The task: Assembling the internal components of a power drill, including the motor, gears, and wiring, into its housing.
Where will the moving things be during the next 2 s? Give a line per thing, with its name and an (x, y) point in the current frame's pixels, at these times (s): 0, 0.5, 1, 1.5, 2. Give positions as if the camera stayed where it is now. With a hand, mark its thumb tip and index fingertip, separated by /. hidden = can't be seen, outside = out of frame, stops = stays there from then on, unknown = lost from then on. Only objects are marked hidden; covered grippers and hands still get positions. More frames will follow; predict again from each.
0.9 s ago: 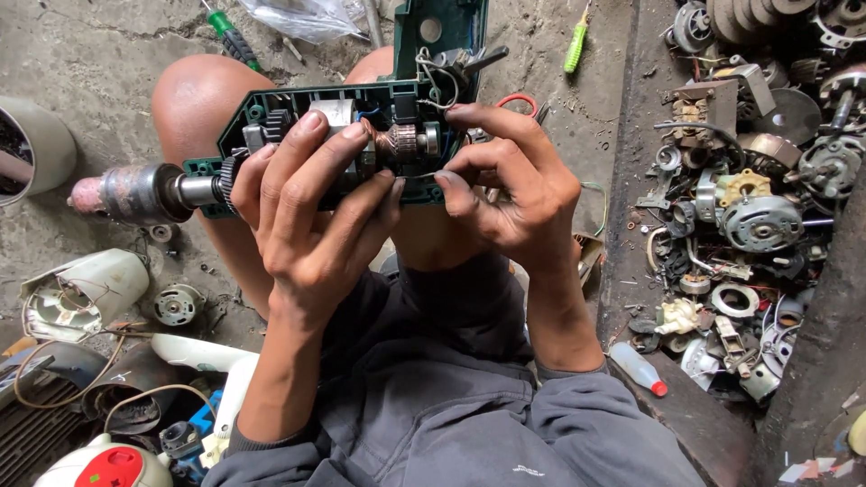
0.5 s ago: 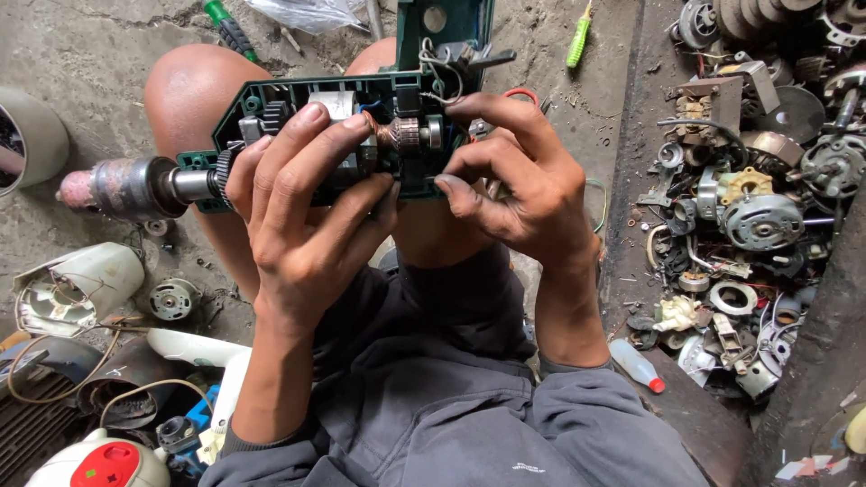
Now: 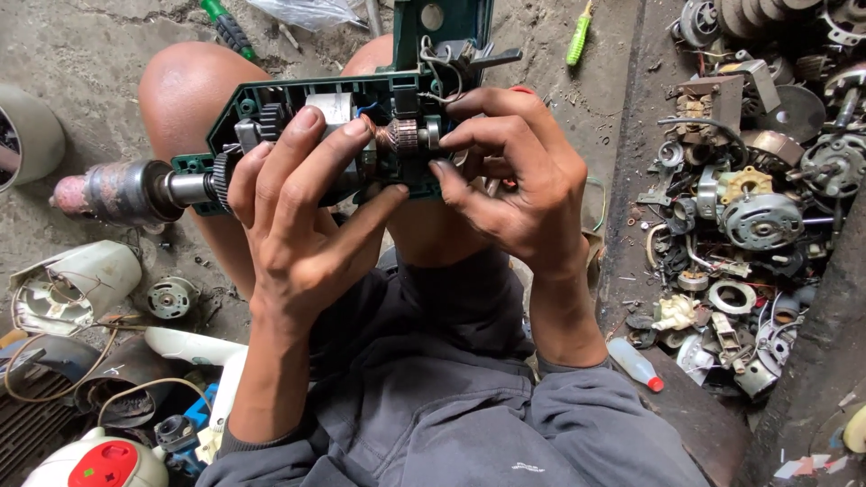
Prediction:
left hand: (385, 173)/(402, 174) (386, 182)/(416, 179) (389, 184)/(415, 181) (413, 183)/(417, 170) (420, 149)/(407, 101)
right hand: (435, 166)/(453, 137) (448, 161)/(474, 149) (467, 179)/(479, 155) (460, 150)/(499, 107) (459, 143)/(468, 68)

